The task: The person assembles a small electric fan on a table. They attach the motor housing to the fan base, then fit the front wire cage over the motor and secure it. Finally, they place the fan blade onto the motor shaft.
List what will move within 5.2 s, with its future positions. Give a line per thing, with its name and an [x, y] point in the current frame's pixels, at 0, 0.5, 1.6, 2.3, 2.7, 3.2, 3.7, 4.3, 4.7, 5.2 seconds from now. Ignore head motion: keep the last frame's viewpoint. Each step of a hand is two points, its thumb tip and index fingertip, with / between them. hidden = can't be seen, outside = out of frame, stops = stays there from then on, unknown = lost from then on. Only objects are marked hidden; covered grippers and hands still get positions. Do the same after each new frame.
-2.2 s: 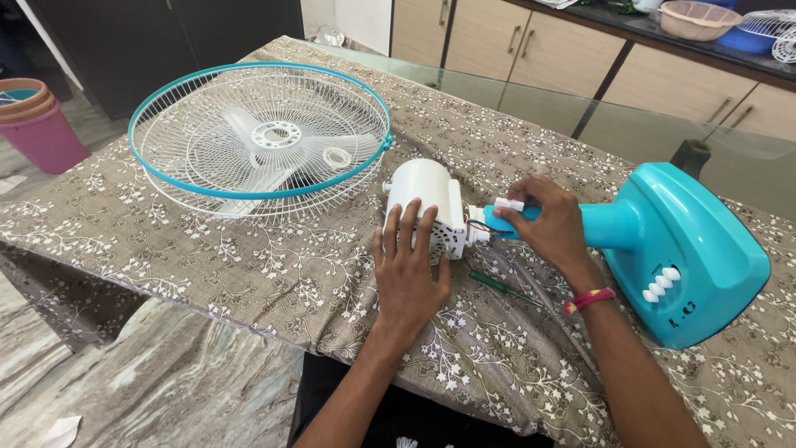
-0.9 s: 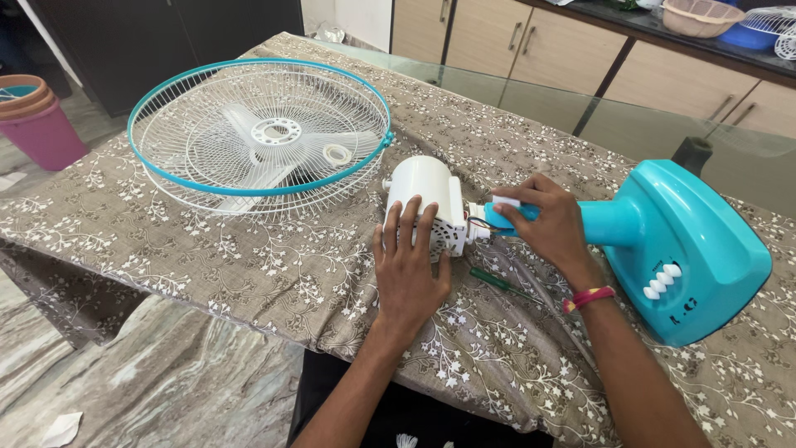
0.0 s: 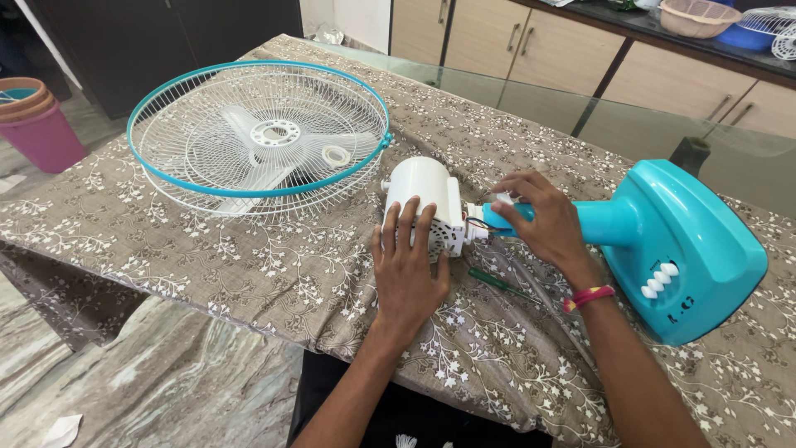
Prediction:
right hand: [493, 205]/[497, 193] [536, 173]/[519, 195] [533, 177]/[527, 187] [499, 210]/[511, 196] [519, 208]/[495, 192] [488, 213]/[500, 193] [505, 214]/[496, 189] [498, 204]/[511, 181] [500, 204]/[494, 194] [493, 199]/[514, 200]

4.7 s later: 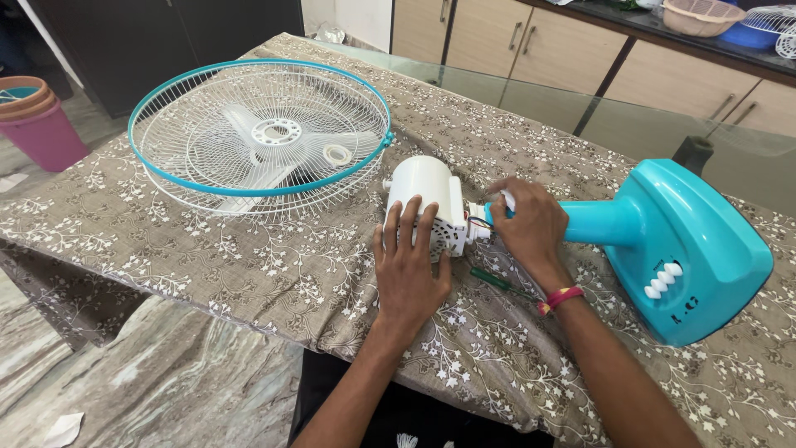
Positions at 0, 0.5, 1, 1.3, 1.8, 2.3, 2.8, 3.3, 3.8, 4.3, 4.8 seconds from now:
right hand: [501, 202]/[495, 192] [494, 198]/[515, 198] [500, 197]/[498, 200] [496, 199]/[497, 196] [493, 203]/[521, 212] [489, 198]/[515, 197] [488, 208]/[490, 202] [482, 210]/[501, 197] [495, 201]/[521, 191] [504, 207]/[500, 184] [497, 210]/[497, 185]

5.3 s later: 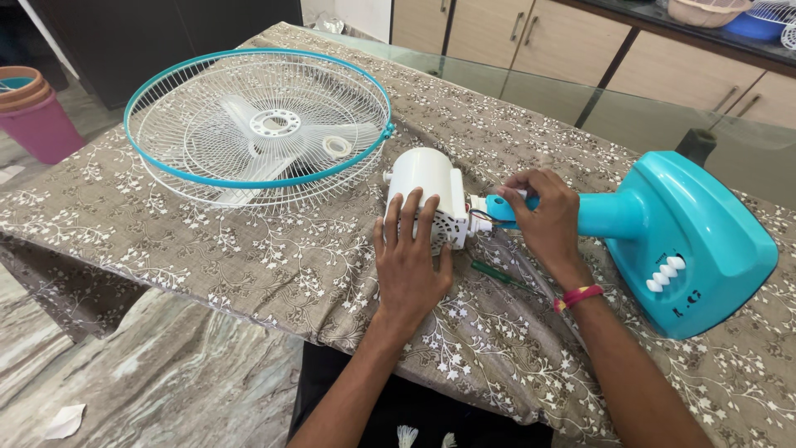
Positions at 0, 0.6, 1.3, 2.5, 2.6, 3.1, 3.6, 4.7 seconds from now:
right hand: [500, 190]/[512, 185] [505, 194]/[506, 172] [503, 190]/[507, 163] [495, 201]/[498, 178] [493, 201]/[506, 176] [519, 209]/[498, 188] [494, 214]/[493, 167] [665, 265]/[765, 229]

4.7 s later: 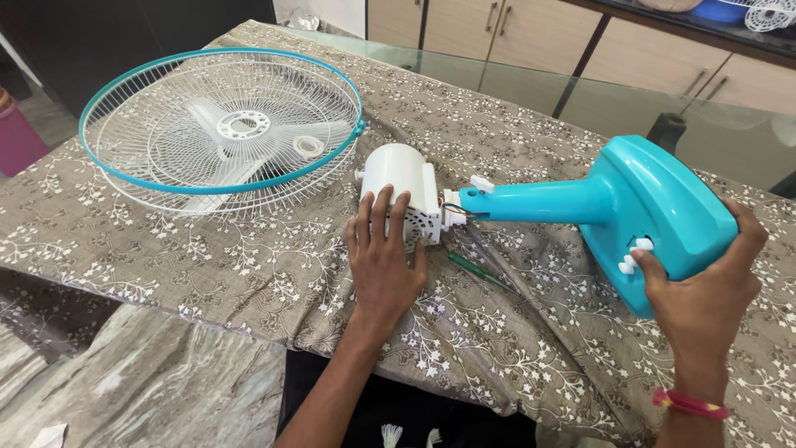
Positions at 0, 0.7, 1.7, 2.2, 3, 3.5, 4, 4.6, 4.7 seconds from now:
right hand: [635, 251]/[727, 211] [629, 236]/[711, 221] [622, 239]/[707, 223] [625, 241]/[711, 235] [614, 249]/[709, 227] [613, 247]/[705, 229] [618, 250]/[708, 228] [604, 247]/[639, 238] [562, 247]/[580, 228]

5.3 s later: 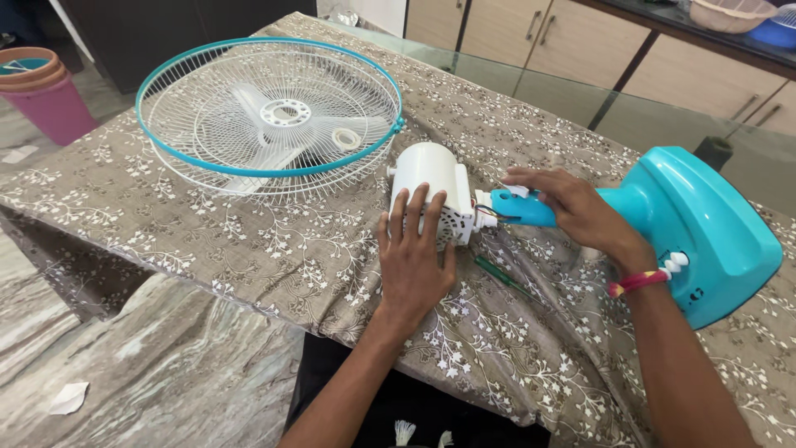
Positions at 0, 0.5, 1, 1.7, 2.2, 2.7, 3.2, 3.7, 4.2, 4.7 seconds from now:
left hand: [450, 247]/[438, 194] [449, 246]/[438, 194] [447, 248]/[438, 193] [449, 246]/[438, 193] [447, 247]/[438, 193] [449, 246]/[439, 194] [449, 246]/[440, 193] [444, 228]/[418, 185] [355, 161]/[333, 136] [348, 180]/[337, 162]
right hand: [528, 204]/[507, 177] [506, 201]/[518, 181] [527, 178]/[511, 165] [531, 181]/[514, 172] [497, 208]/[514, 168] [527, 185]/[521, 189] [528, 175]/[524, 166] [515, 184]/[516, 171] [503, 200]/[512, 170] [491, 232]/[478, 178]

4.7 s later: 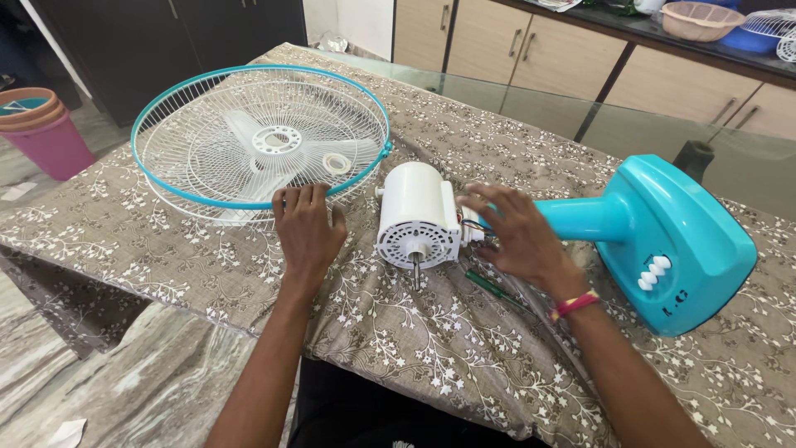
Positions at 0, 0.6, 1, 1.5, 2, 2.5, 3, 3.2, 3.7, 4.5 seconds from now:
teal fan stand with white motor: [588, 219] [589, 219] [588, 223] [597, 221] [600, 200] [580, 182] [583, 183] [585, 183] [585, 183] [592, 182]
teal-rimmed wire fan cage: [267, 138] [269, 136] [269, 138] [271, 148] [270, 151] [275, 150] [273, 153] [270, 151] [281, 127] [406, 108]
left hand: [337, 206]/[325, 190] [336, 202]/[326, 193] [341, 196]/[327, 195] [332, 197]/[323, 206] [343, 205]/[327, 200] [348, 207]/[320, 211] [349, 205]/[316, 216] [352, 205]/[316, 222] [366, 195]/[328, 218] [467, 237]/[433, 251]
right hand: [479, 251]/[461, 200] [445, 264]/[424, 207] [434, 249]/[399, 230] [426, 251]/[397, 221] [455, 229]/[425, 149] [443, 218]/[459, 119] [440, 219]/[465, 131] [440, 222]/[466, 131] [436, 225]/[467, 129] [452, 233]/[471, 166]

